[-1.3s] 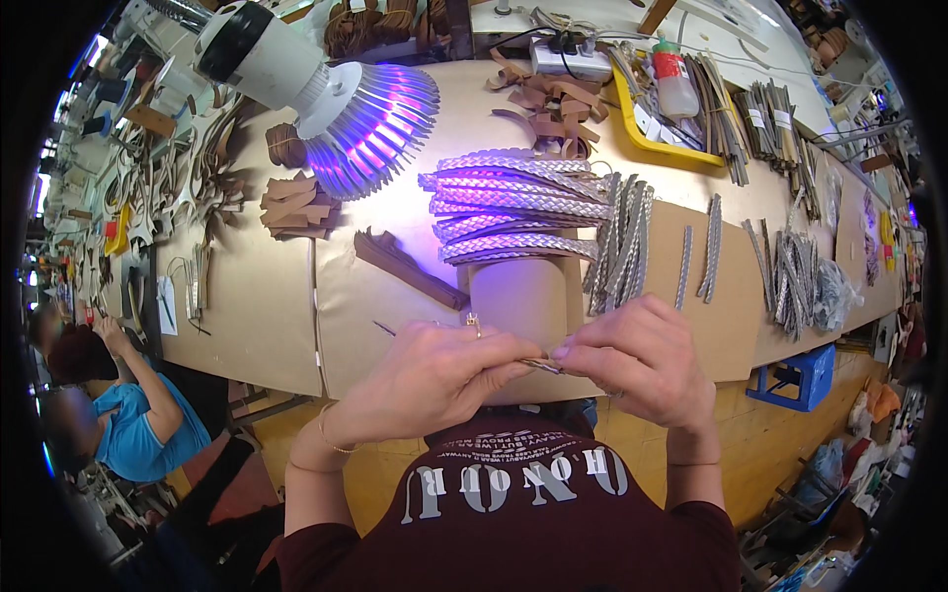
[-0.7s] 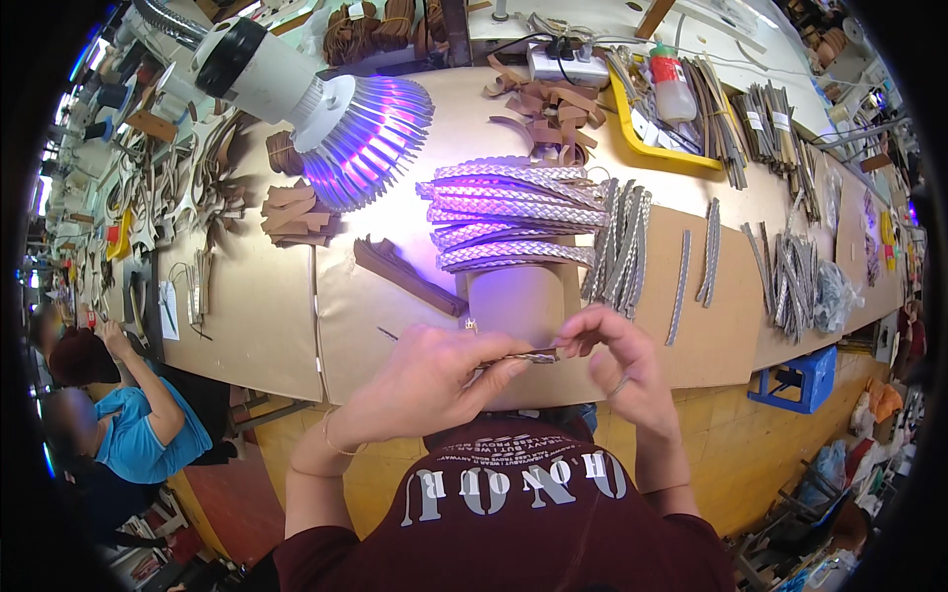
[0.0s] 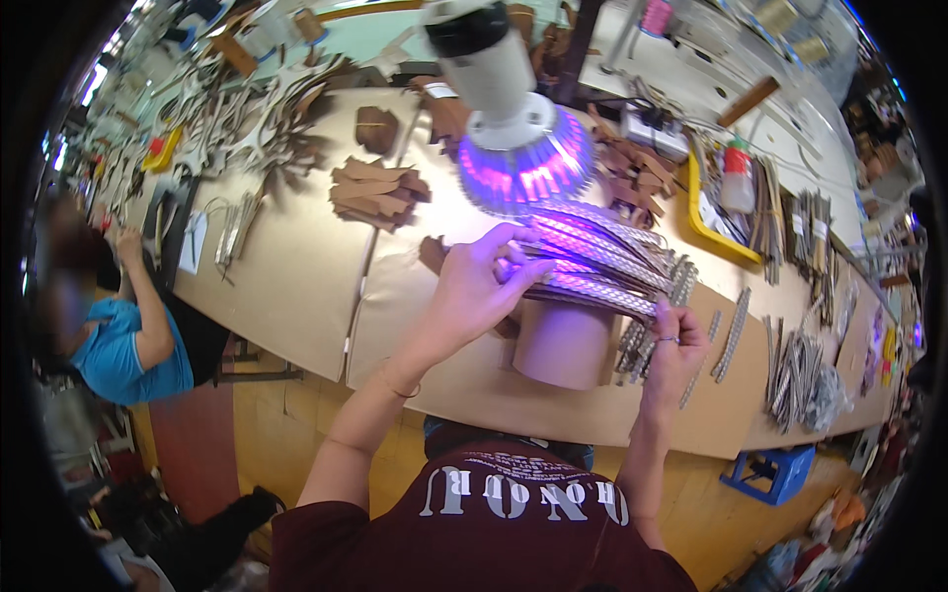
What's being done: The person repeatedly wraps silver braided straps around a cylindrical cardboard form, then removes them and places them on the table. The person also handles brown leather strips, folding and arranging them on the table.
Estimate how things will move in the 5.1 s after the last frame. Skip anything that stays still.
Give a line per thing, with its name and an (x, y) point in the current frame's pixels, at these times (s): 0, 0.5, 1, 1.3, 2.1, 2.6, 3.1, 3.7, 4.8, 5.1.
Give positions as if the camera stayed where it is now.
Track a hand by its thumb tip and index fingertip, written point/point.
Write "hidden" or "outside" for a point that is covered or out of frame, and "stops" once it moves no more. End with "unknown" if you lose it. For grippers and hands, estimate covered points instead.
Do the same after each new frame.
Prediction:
stack of long brown leather strips: (436, 255) (436, 255) (444, 286) (424, 298) (425, 298) (441, 301) stops
single brown leather strip: hidden hidden hidden hidden hidden hidden (551, 389) (582, 349) stops
left hand: (534, 267)/(529, 249) (459, 288)/(461, 265) (485, 319)/(493, 298) (478, 333)/(488, 314) (470, 329)/(475, 315) (330, 335)/(333, 322) (530, 382)/(547, 363) (517, 329)/(518, 321) (495, 339)/(496, 328) (516, 386)/(517, 382)
right hand: (664, 301)/(657, 323) (680, 321)/(683, 320) (537, 359)/(546, 352) (493, 399)/(504, 392) (481, 390)/(488, 381) (449, 390)/(463, 364) (566, 394)/(555, 391) (646, 361)/(641, 362) (672, 352)/(675, 352) (693, 342)/(698, 342)

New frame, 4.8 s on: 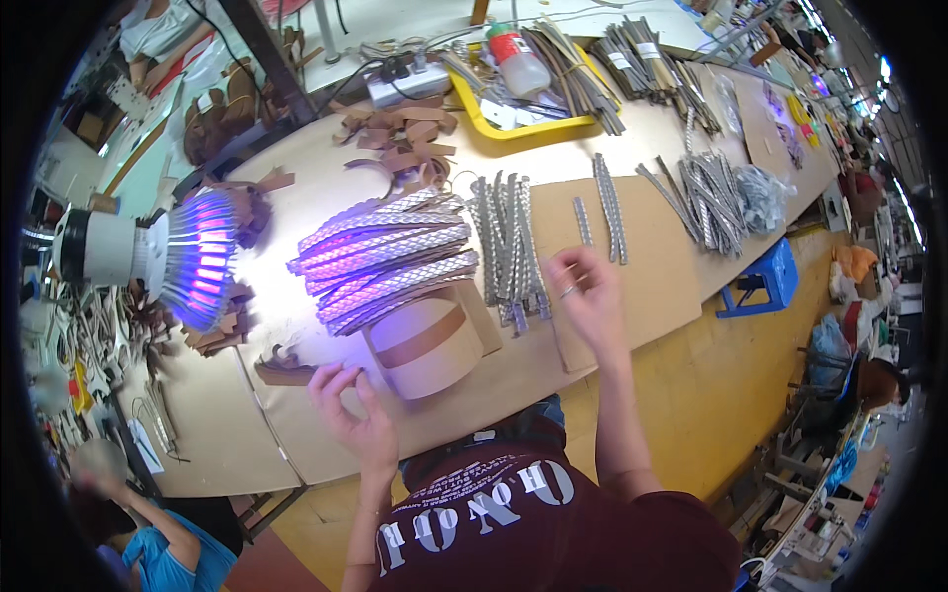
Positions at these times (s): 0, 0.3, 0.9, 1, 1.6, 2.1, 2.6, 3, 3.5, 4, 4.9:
silver braided strap: hidden hidden (524, 232) (506, 249) (644, 185) (632, 214) stops
silver braided strap: hidden hidden hidden hidden hidden hidden (550, 231) (562, 243) (591, 253) (598, 267) (400, 327)
silver braided strap: hidden hidden hidden hidden hidden hidden hidden hidden (539, 283) (537, 248) hidden
left hand: (369, 373)/(361, 365) (401, 408)/(396, 407) (460, 382)/(449, 357) (437, 358)/(414, 310) (395, 351)/(390, 316) (393, 379)/(395, 365) (419, 387)/(422, 372) (565, 323)/(541, 278) (525, 271)/(541, 256) (552, 304)/(528, 248) (349, 339)/(337, 285)
right hand: (545, 269)/(552, 265) (568, 240)/(576, 236) (575, 268)/(567, 274) (561, 282)/(551, 288) (653, 224)/(648, 226) (560, 243)/(575, 228) (557, 250)/(560, 240) (570, 273)/(563, 269) (597, 289)/(577, 282) (607, 299)/(584, 291) (422, 347)/(417, 318)

